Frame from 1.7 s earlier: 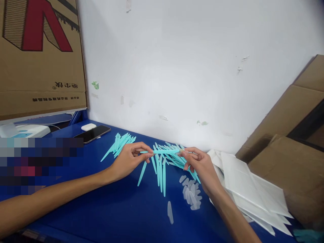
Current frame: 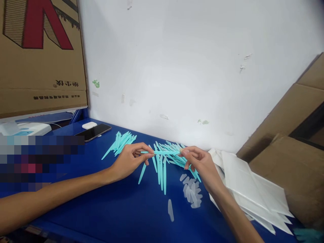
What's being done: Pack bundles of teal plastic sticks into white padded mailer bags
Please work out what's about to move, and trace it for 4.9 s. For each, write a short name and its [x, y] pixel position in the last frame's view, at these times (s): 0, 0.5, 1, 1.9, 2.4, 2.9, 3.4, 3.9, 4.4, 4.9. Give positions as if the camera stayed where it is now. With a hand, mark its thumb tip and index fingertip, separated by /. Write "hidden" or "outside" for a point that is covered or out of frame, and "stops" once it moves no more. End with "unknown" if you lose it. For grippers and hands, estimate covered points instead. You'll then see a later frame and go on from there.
teal plastic stick: [161, 153] [157, 157] [155, 159] [136, 160] stops
teal plastic stick: hidden hidden hidden hidden hidden [137, 140] [156, 152] [156, 157] [156, 160] [138, 153]
clear plastic cap: [181, 153] [173, 158] [170, 160] [146, 149] stops
clear plastic cap: [171, 210] [171, 210] [171, 210] [171, 210] [171, 211] [166, 198] [176, 156] [171, 160] [169, 161] [155, 157]
left hand: [154, 155]/[154, 155] [154, 158]/[156, 158] [153, 160]/[154, 161] [134, 147]/[130, 148] [129, 145]/[125, 148] [133, 141]/[131, 144] [148, 152]/[151, 151] [150, 156]/[154, 156] [150, 159]/[155, 158] [138, 148]/[132, 154]
right hand: [183, 150]/[181, 153] [176, 156]/[174, 159] [174, 157]/[173, 160] [173, 158]/[170, 161] [171, 220]/[166, 208] [165, 199]/[169, 197] [178, 155]/[177, 158] [174, 158]/[171, 160] [172, 159]/[170, 158] [177, 159]/[172, 158]

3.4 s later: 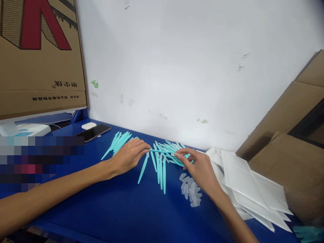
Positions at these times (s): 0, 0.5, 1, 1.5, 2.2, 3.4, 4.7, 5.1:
teal plastic stick: [156, 151] [156, 156] [156, 159] [137, 153] [138, 163] [138, 163] hidden hidden
teal plastic stick: hidden hidden hidden hidden hidden [134, 141] [153, 157] [154, 160]
clear plastic cap: [176, 155] [170, 159] [169, 160] [154, 156] [136, 151] [136, 151] hidden hidden
clear plastic cap: hidden hidden hidden hidden [185, 180] [177, 161] [167, 160] [167, 160]
left hand: [147, 152]/[150, 151] [149, 156]/[153, 156] [150, 159]/[155, 158] [137, 148]/[132, 154] [128, 146]/[125, 147] [136, 144]/[134, 146] [152, 160]/[152, 159] [152, 163]/[152, 161]
right hand: [178, 154]/[176, 157] [173, 157]/[170, 159] [172, 158]/[170, 157] [176, 158]/[171, 157] [183, 184]/[183, 176] [177, 158]/[178, 160] [169, 159]/[172, 162] [171, 157]/[174, 160]

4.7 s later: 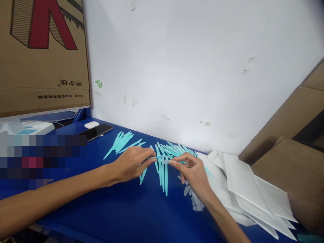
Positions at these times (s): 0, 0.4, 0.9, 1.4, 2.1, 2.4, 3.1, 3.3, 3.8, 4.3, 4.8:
teal plastic stick: [156, 158] [156, 160] [156, 159] [152, 166] [138, 182] stops
teal plastic stick: hidden hidden hidden hidden hidden hidden [154, 146] [155, 149] [156, 151] [156, 154] [158, 156]
clear plastic cap: [169, 161] [170, 161] [169, 159] [162, 166] [148, 162] [148, 162] [148, 162] [148, 162] hidden hidden hidden
clear plastic cap: hidden hidden hidden hidden hidden hidden hidden hidden [184, 183] [174, 183] [176, 158]
left hand: [155, 161]/[154, 159] [155, 163]/[155, 161] [155, 163]/[155, 162] [155, 169]/[151, 170] [137, 148]/[135, 146] [129, 149]/[131, 152] [145, 147]/[145, 150] [147, 149]/[148, 153] [148, 152]/[149, 155] [149, 154]/[150, 157] [151, 156]/[152, 159]
right hand: [172, 160]/[175, 163] [174, 158]/[177, 161] [174, 159]/[177, 162] [166, 165]/[169, 166] [178, 161]/[178, 165] [184, 176]/[182, 172] [176, 178]/[177, 178] [179, 180]/[180, 176] [183, 187]/[183, 180] [174, 183]/[177, 183] [178, 155]/[178, 158]

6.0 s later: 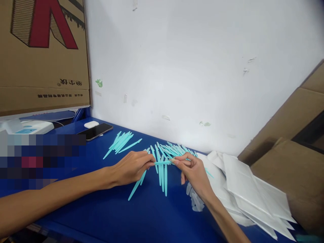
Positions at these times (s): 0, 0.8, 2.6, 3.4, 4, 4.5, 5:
teal plastic stick: [158, 163] [139, 151] hidden hidden hidden hidden hidden
teal plastic stick: hidden hidden [139, 147] [151, 151] [154, 156] [155, 156] [156, 157]
clear plastic cap: [171, 162] [145, 146] hidden hidden hidden hidden hidden
clear plastic cap: hidden hidden [179, 182] [175, 171] [174, 178] [173, 169] [176, 159]
left hand: [152, 164]/[153, 166] [139, 154]/[135, 158] [133, 148]/[134, 153] [148, 152]/[150, 153] [151, 156]/[152, 157] [150, 155]/[155, 155] [151, 156]/[156, 156]
right hand: [174, 159]/[176, 163] [180, 157]/[178, 148] [184, 186]/[186, 186] [177, 175]/[181, 180] [174, 180]/[175, 177] [176, 168]/[171, 166] [179, 156]/[182, 159]

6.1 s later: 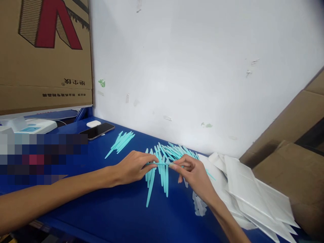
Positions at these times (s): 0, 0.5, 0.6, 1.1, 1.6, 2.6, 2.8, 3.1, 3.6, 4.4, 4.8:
teal plastic stick: [158, 163] [142, 151] [140, 161] stops
teal plastic stick: hidden hidden hidden hidden hidden [139, 136] [150, 146] [161, 155] [163, 155] [161, 160] [158, 160]
clear plastic cap: [170, 164] [146, 145] [147, 151] [147, 150] [147, 150] [147, 150] hidden hidden hidden hidden hidden
clear plastic cap: [186, 183] [186, 183] [186, 183] hidden hidden [176, 162] [186, 155] [187, 153] [185, 153] [175, 161] [172, 157]
left hand: [156, 166]/[158, 165] [143, 154]/[136, 159] [144, 153]/[135, 159] [128, 141]/[122, 139] [128, 143]/[124, 144] [132, 138]/[136, 138] [148, 147]/[152, 145] [151, 155]/[158, 154] [152, 156]/[159, 154] [151, 161]/[160, 159] [152, 162]/[148, 163]
right hand: [172, 163]/[175, 168] [181, 161]/[190, 176] [181, 164]/[191, 179] [180, 171]/[186, 180] [179, 172]/[184, 180] [178, 163]/[175, 161] [188, 152]/[186, 156] [191, 149]/[190, 152] [190, 150]/[187, 153] [177, 159]/[176, 162] [175, 160]/[173, 158]

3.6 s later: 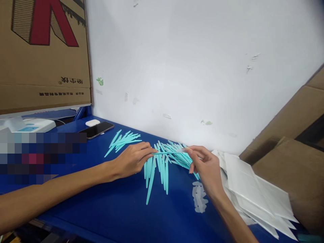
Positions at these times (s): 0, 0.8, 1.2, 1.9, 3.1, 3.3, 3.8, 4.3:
teal plastic stick: [162, 153] [160, 158] [157, 158] [137, 159] [137, 159] [137, 159] [137, 159] hidden
teal plastic stick: hidden hidden hidden hidden hidden hidden [146, 141] [157, 159]
clear plastic cap: [184, 151] [174, 159] [171, 155] [143, 148] [143, 148] [143, 148] [143, 148] hidden
clear plastic cap: hidden hidden hidden hidden [188, 196] [185, 181] [178, 161] [173, 161]
left hand: [152, 155]/[158, 153] [150, 159]/[160, 157] [151, 160]/[147, 162] [131, 144]/[128, 145] [128, 143]/[130, 145] [129, 142]/[130, 146] [142, 142]/[144, 145] [155, 159]/[157, 161]
right hand: [189, 148]/[186, 151] [176, 157]/[175, 160] [175, 158]/[172, 156] [181, 166]/[178, 165] [191, 200]/[191, 199] [185, 184]/[187, 187] [181, 160]/[177, 158] [179, 158]/[179, 160]

